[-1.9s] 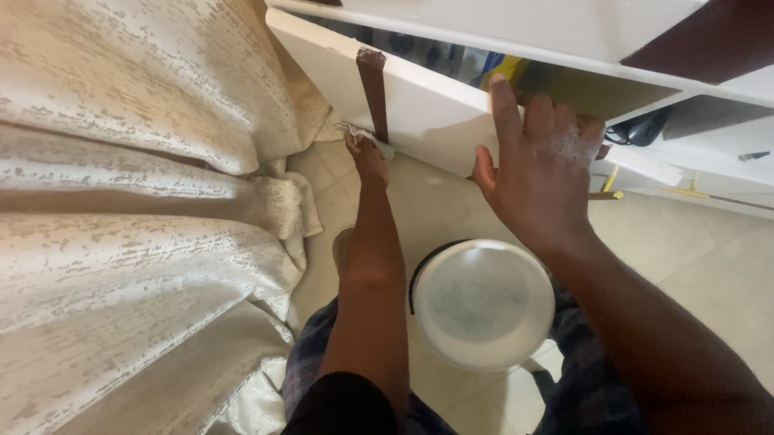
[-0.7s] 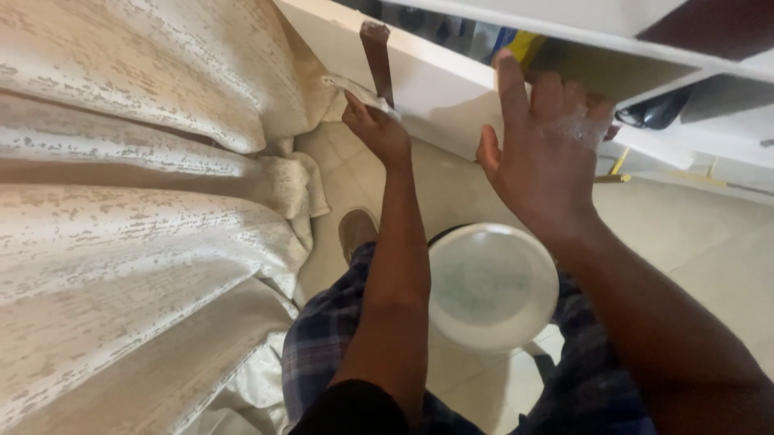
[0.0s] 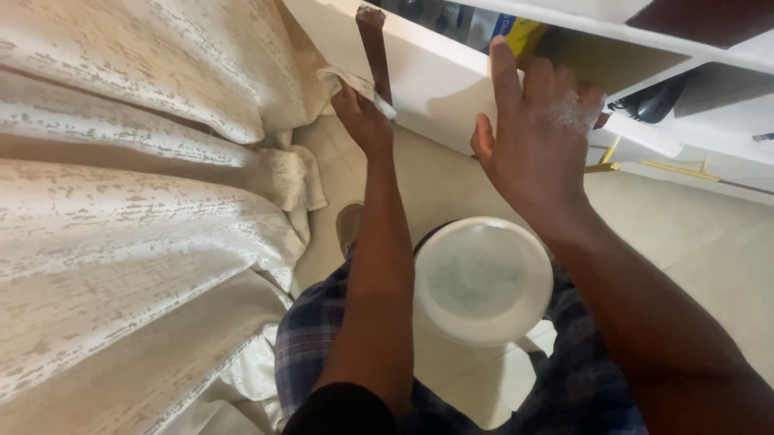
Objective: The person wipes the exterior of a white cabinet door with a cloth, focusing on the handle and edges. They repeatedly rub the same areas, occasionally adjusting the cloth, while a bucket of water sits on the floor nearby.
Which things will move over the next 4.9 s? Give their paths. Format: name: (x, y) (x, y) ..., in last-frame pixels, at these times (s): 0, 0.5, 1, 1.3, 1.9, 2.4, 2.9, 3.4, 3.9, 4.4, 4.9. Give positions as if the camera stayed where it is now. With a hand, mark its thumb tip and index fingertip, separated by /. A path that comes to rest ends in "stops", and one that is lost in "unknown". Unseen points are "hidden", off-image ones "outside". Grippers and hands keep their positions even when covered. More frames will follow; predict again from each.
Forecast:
white cleaning cloth: (356, 86) (359, 90) (349, 78) (357, 88) (354, 83) (360, 105) (373, 121) (402, 111) (395, 103) (409, 104) (391, 112)
white cabinet door with brown stripes: (438, 93) (439, 93) (437, 88) (442, 89) (436, 85) (434, 82) (433, 72) (442, 86) (458, 83) (454, 87) (459, 79)
left hand: (360, 92)/(353, 83) (364, 98)/(356, 85) (359, 92)/(338, 73) (358, 96)/(340, 78) (353, 87)/(337, 69) (354, 107)/(338, 94) (372, 118)/(371, 111) (427, 118)/(399, 105) (416, 116)/(387, 102) (440, 118)/(412, 106) (412, 119)/(390, 109)
right hand: (483, 119)/(506, 49) (485, 119)/(507, 53) (492, 116)/(511, 49) (494, 114)/(511, 49) (493, 110)/(510, 52) (492, 109)/(507, 43) (492, 102)/(515, 33) (497, 111)/(514, 44) (523, 113)/(528, 39) (523, 115)/(526, 41) (531, 112)/(529, 35)

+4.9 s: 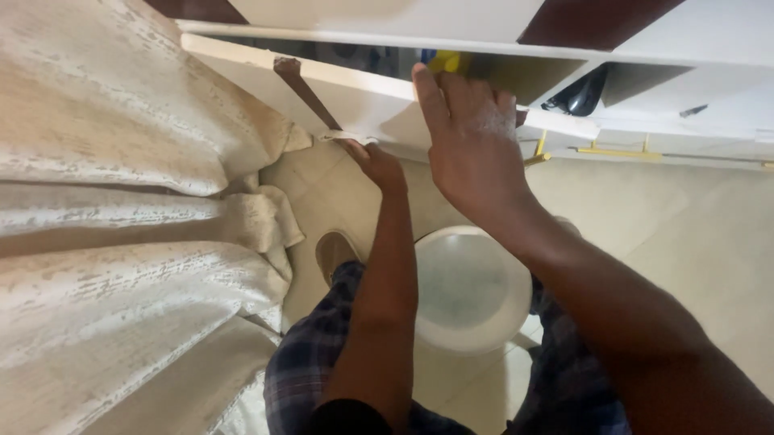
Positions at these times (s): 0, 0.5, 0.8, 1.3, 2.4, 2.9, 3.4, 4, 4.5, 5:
white cleaning cloth: (347, 138) (389, 159) (426, 155) (392, 149) (396, 129) (370, 143) (363, 113) (340, 111) (443, 140) (437, 115)
white cabinet door with brown stripes: (373, 114) (380, 109) (378, 116) (381, 121) (384, 124) (379, 128) (380, 131) (381, 135) (388, 137) (387, 134)
left hand: (368, 142)/(346, 135) (392, 159)/(380, 152) (428, 153)/(433, 148) (416, 150)/(389, 136) (400, 139)/(424, 101) (378, 142)/(367, 131) (397, 130)/(356, 113) (385, 124)/(344, 106) (478, 166)/(464, 141) (463, 147)/(445, 118)
right hand: (449, 132)/(425, 66) (452, 130)/(429, 60) (442, 132)/(418, 68) (452, 132)/(432, 70) (424, 141)/(416, 78) (445, 140)/(414, 85) (442, 140)/(415, 84) (447, 139)/(418, 82) (477, 113)/(440, 83) (490, 104)/(458, 84)

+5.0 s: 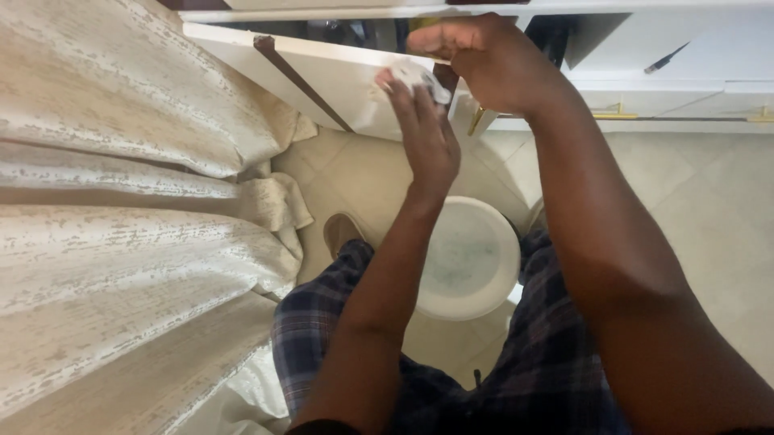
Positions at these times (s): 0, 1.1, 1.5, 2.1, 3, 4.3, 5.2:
white cleaning cloth: (411, 80) (481, 125) (496, 120) (487, 109) (441, 79) (413, 116) (372, 102)
white cabinet door with brown stripes: (360, 92) (376, 96) (372, 92) (368, 99) (356, 105) (363, 116) (354, 116)
left hand: (438, 108)/(418, 82) (495, 144)/(484, 117) (510, 136)/(502, 104) (473, 116)/(474, 93) (438, 122)/(436, 120) (458, 180)/(454, 165) (459, 182)/(457, 170)
right hand: (446, 57)/(417, 42) (447, 55)/(425, 45) (450, 51)/(424, 42) (451, 55)/(427, 47) (447, 62)/(429, 40) (403, 101)/(391, 76) (361, 102)/(354, 57)

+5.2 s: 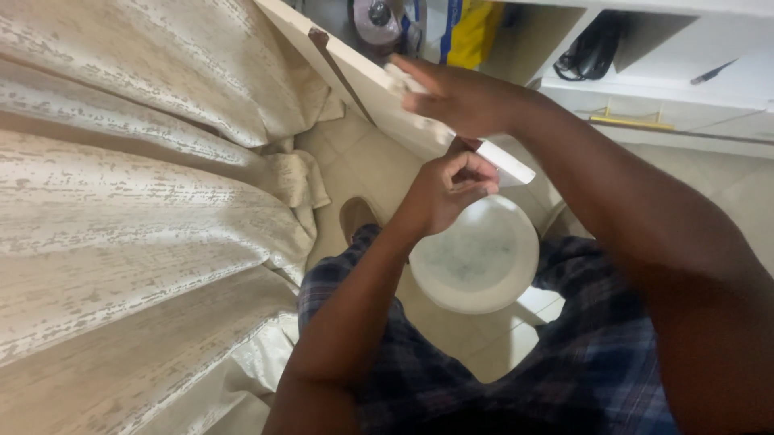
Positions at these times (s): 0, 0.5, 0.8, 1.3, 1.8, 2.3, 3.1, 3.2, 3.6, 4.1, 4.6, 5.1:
white cleaning cloth: (415, 100) (423, 97) (363, 53) (348, 50) (381, 68) (275, 22) (505, 143) (522, 143) (519, 145) (524, 130) (503, 144) (512, 143)
white cabinet door with brown stripes: (395, 112) (396, 113) (396, 113) (397, 116) (396, 117) (383, 117) (402, 114) (405, 112) (402, 107) (404, 102) (403, 100) (415, 101)
left hand: (494, 188)/(491, 176) (495, 183)/(495, 172) (499, 179)/(495, 169) (499, 175)/(497, 167) (495, 177)/(494, 168) (485, 172)/(492, 156) (489, 169)/(493, 161) (492, 164)/(494, 155) (489, 155)/(495, 142) (488, 162)/(497, 137) (484, 162)/(492, 135) (496, 169)/(505, 129)
right hand: (406, 99)/(401, 55) (432, 114)/(410, 63) (364, 70)/(356, 26) (353, 64)/(346, 21) (379, 76)/(378, 48) (293, 34)/(287, 14) (512, 168)/(504, 131) (521, 166)/(528, 132) (503, 149)/(532, 125) (505, 140)/(534, 114) (486, 151)/(507, 129) (496, 148)/(519, 123)

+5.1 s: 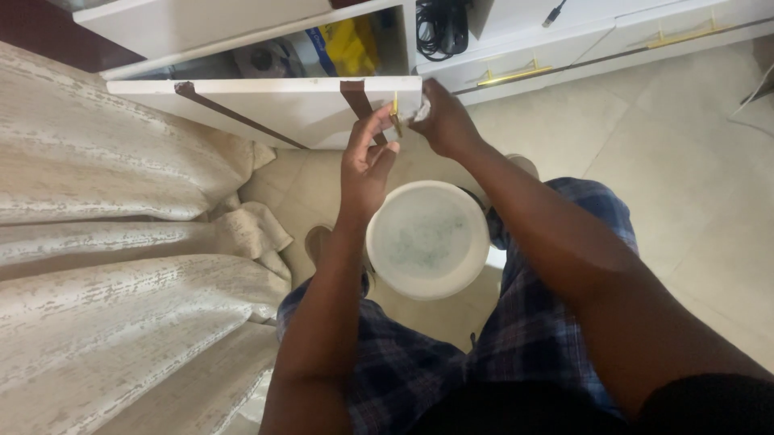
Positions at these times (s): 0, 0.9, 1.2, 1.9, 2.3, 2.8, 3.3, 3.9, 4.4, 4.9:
white cleaning cloth: (420, 111) (410, 129) (418, 122) (471, 78) (442, 97) (398, 94) (388, 105) (403, 106) (405, 118) (417, 123)
right hand: (407, 122)/(418, 90) (412, 131)/(411, 120) (412, 132)/(414, 120) (481, 75)/(482, 59) (432, 107)/(440, 87) (403, 114)/(396, 78) (399, 115)/(382, 89) (399, 119)/(396, 87) (404, 132)/(403, 103) (409, 131)/(422, 116)

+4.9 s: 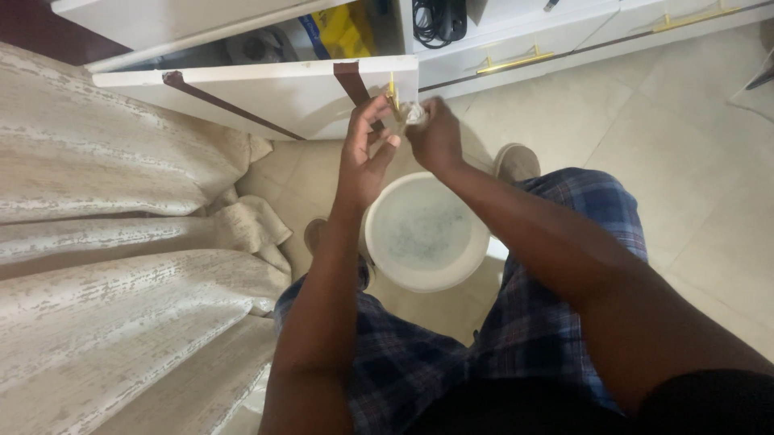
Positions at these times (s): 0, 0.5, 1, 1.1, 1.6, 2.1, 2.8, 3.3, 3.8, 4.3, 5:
white cleaning cloth: (415, 115) (420, 86) (419, 93) (418, 95) (423, 102) (427, 116) (397, 116) (407, 121) (412, 121) (426, 116) hidden
white cabinet door with brown stripes: (279, 100) (281, 100) (280, 88) (282, 86) (292, 81) (294, 83) (305, 87) (299, 88) (300, 88) (294, 89) (294, 86)
right hand: (406, 123)/(420, 108) (411, 92)/(433, 54) (416, 101)/(432, 76) (417, 104)/(432, 84) (421, 105)/(432, 98) (415, 115)/(421, 109) (399, 113)/(407, 109) (414, 118)/(396, 106) (427, 104)/(416, 103) (427, 110)/(434, 110) unknown

